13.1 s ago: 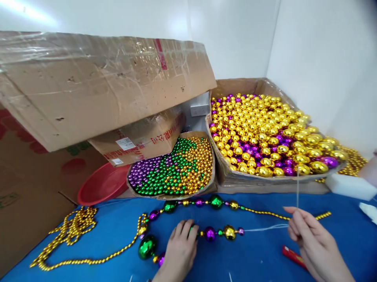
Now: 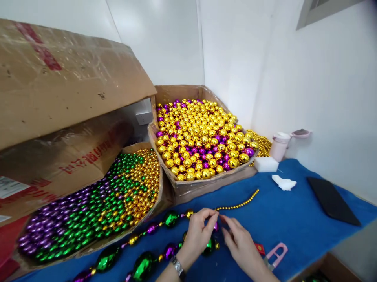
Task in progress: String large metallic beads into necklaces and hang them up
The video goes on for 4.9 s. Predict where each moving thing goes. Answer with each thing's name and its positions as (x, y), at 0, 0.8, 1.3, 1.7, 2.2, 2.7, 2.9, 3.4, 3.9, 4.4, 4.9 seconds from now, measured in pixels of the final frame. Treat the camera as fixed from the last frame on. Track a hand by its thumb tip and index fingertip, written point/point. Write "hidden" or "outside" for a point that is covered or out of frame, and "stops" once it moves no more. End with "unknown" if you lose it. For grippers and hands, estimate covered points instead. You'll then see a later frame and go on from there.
purple, green and gold bead necklace: (171, 251) (178, 247) (189, 239) (192, 237) (203, 234) (187, 247) (183, 272) (177, 281) (171, 278) (165, 273) (168, 275)
long beading needle: hidden (268, 194) (267, 233) stops
left hand: (218, 214)/(223, 220) (224, 221)/(223, 229) (230, 206)/(231, 215) (228, 208)/(227, 217) (213, 204)/(213, 211) (194, 205)/(195, 213) (209, 227)/(206, 234) (205, 242)/(200, 252) (184, 230)/(183, 238) (178, 233)/(182, 238) (178, 249)/(197, 246)
right hand: (225, 227)/(218, 217) (268, 190)/(266, 197) (232, 206)/(226, 205) (252, 180)/(250, 182) (255, 188)/(255, 184) (230, 213)/(216, 203) (204, 229)/(193, 221) (172, 218)/(172, 216) (149, 249)/(148, 237) (198, 247)/(196, 253) (184, 240)/(180, 249)

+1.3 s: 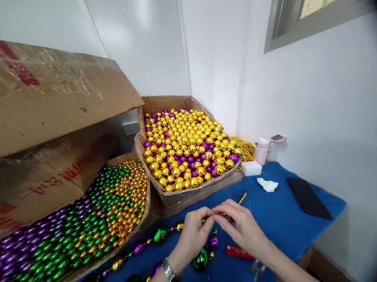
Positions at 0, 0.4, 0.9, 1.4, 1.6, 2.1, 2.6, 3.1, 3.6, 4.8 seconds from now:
purple, green and gold bead necklace: (177, 255) (181, 252) (193, 247) (174, 264) outside outside outside outside outside outside
left hand: (217, 215)/(219, 223) (215, 217)/(215, 227) (200, 214)/(200, 222) (181, 217)/(182, 225) (197, 238)/(193, 247) (192, 256)/(188, 267) (170, 245)/(170, 254) (164, 249)/(168, 254) (163, 267)/(182, 261) (164, 273)/(175, 268)
right hand: (219, 215)/(214, 214) (237, 186)/(236, 189) (243, 193)/(243, 189) (217, 221)/(204, 213) (191, 242)/(180, 234) (159, 233)/(159, 231) (131, 271)/(131, 259) (184, 261)/(183, 268) (170, 256)/(167, 267) outside

